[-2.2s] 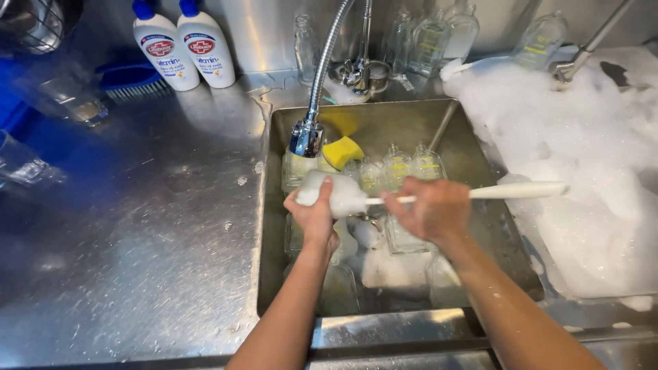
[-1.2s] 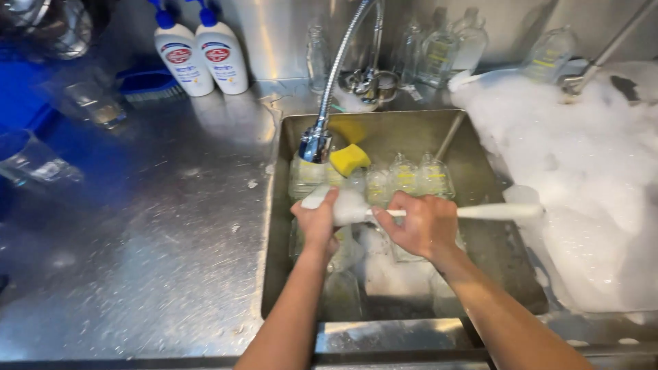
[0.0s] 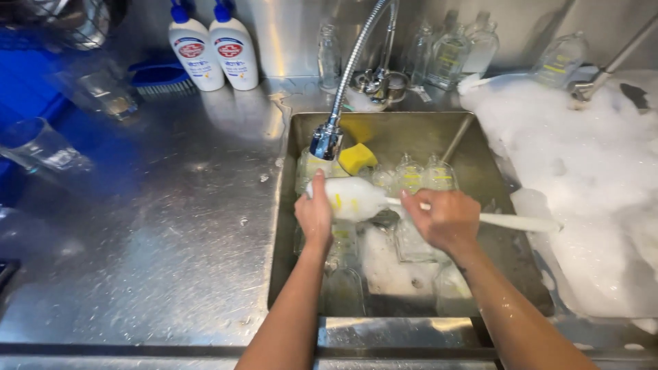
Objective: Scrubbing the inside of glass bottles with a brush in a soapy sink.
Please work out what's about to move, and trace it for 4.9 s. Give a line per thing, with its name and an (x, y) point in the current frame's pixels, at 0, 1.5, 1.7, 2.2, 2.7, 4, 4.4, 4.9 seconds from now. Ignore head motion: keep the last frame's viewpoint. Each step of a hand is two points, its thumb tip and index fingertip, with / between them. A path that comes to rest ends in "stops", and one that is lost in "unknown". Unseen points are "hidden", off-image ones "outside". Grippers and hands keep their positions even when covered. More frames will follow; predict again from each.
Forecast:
clear glass bottle with yellow print: (347, 198) (339, 202) (341, 204) (335, 206) (341, 206) (340, 200) (346, 203) (341, 207)
long white bottle brush: (442, 211) (458, 207) (437, 215) (439, 211) (442, 211) (463, 203) (446, 209) (443, 210)
left hand: (328, 169)/(327, 192) (316, 172)/(321, 194) (315, 170)/(320, 193) (315, 171)/(318, 193) (324, 172)/(322, 192) (311, 174)/(323, 195) (320, 174)/(323, 199) (319, 175)/(318, 201)
right hand: (414, 194)/(427, 207) (432, 189)/(442, 213) (423, 197)/(436, 217) (414, 199)/(429, 215) (409, 204)/(430, 219) (425, 192)/(433, 202) (414, 197)/(432, 210) (412, 207)/(429, 212)

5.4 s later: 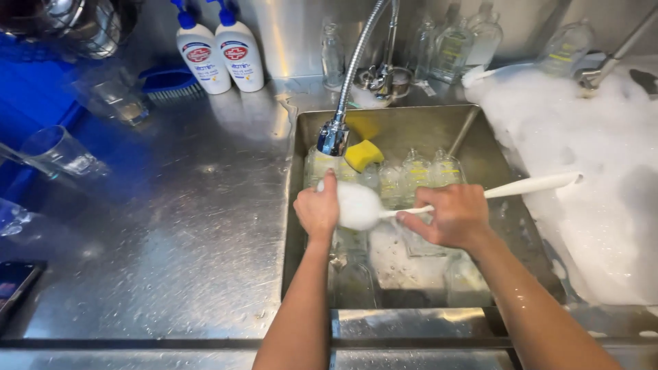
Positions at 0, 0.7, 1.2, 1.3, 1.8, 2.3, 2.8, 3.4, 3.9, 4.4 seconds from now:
clear glass bottle with yellow print: (352, 205) (360, 199) (355, 194) (357, 200) (344, 191) (366, 186) (350, 182) (346, 169) (339, 173) (341, 176)
long white bottle brush: (458, 200) (456, 214) (449, 222) (449, 217) (446, 221) (496, 194) (477, 200) (479, 194) (471, 192) (467, 193)
left hand: (334, 171)/(331, 196) (338, 171)/(342, 169) (329, 172)/(333, 167) (326, 172)/(332, 169) (304, 160)/(319, 163) (331, 169)/(328, 181) (355, 169)/(325, 171) (350, 166)/(318, 162) (348, 167)/(317, 166) (354, 168)/(317, 168)
right hand: (410, 214)/(434, 210) (418, 213)/(418, 211) (408, 213)/(408, 212) (409, 213)/(410, 210) (400, 212)/(402, 213) (439, 187)/(447, 192) (420, 201)/(433, 199) (425, 193)/(440, 194) (414, 203)/(433, 197) (419, 196)/(433, 197)

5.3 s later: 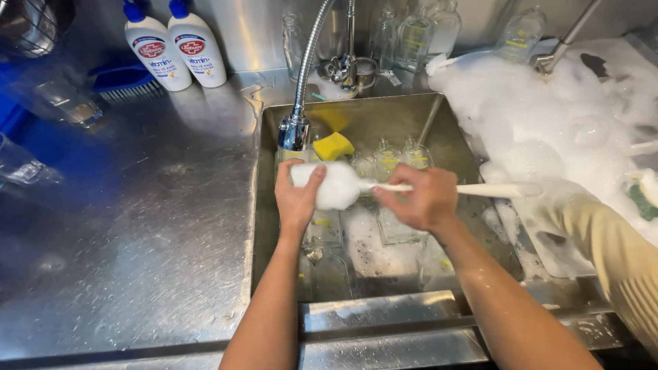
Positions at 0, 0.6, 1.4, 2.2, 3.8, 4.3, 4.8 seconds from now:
long white bottle brush: (427, 188) (429, 186) (435, 181) (457, 174) hidden hidden hidden
left hand: (320, 165)/(301, 163) (294, 164)/(293, 171) (308, 162)/(309, 172) (324, 166)/(320, 179) (334, 178)/(334, 185) unknown
right hand: (387, 184)/(396, 185) (383, 193)/(399, 191) (401, 170)/(420, 189) (420, 161)/(436, 179) (298, 171)/(314, 173) unknown

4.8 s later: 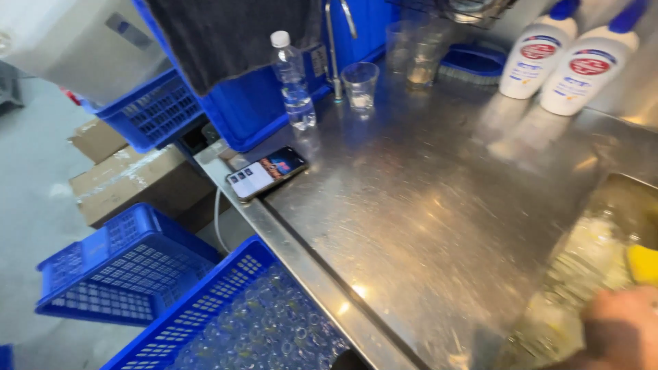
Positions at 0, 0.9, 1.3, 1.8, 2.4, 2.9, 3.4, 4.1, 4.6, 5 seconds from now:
clear glass bottle with yellow print: hidden (641, 318) outside outside outside outside (642, 328) outside (655, 342) outside
left hand: outside (652, 278)/(607, 257) (650, 265)/(645, 269) outside/(610, 286) outside/(615, 299) outside/(633, 309) (657, 270)/(611, 286) (631, 263)/(657, 277) (634, 271)/outside outside/(655, 287)
right hand: (607, 305)/(637, 307) outside outside outside outside outside outside outside outside outside

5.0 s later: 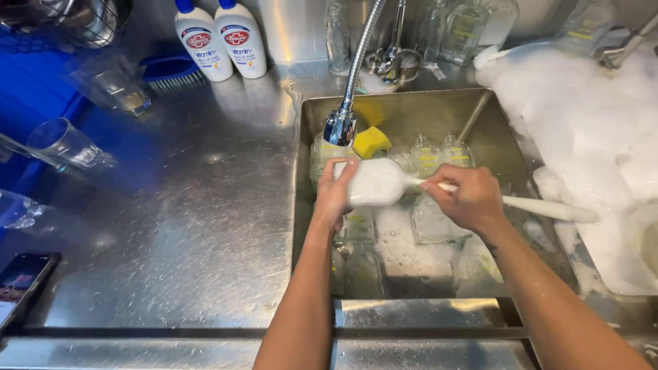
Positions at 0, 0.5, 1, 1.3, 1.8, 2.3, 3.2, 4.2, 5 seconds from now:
clear glass bottle with yellow print: (371, 182) (352, 187) (360, 185) (357, 183) (359, 180) (356, 182) (363, 173) (369, 170) (381, 182)
left hand: (356, 158)/(355, 163) (339, 160)/(334, 171) (348, 157)/(333, 163) (344, 156)/(332, 160) (344, 157)/(330, 152) (338, 155)/(338, 168) (356, 155)/(337, 161) (362, 161)/(335, 159) (376, 190)/(361, 151)
right hand: (425, 189)/(427, 185) (438, 195)/(445, 203) (439, 194)/(448, 191) (453, 182)/(461, 188) (445, 186)/(451, 186) (412, 199)/(423, 194) (421, 199)/(432, 197) (420, 189)/(429, 194) (438, 183)/(460, 203)

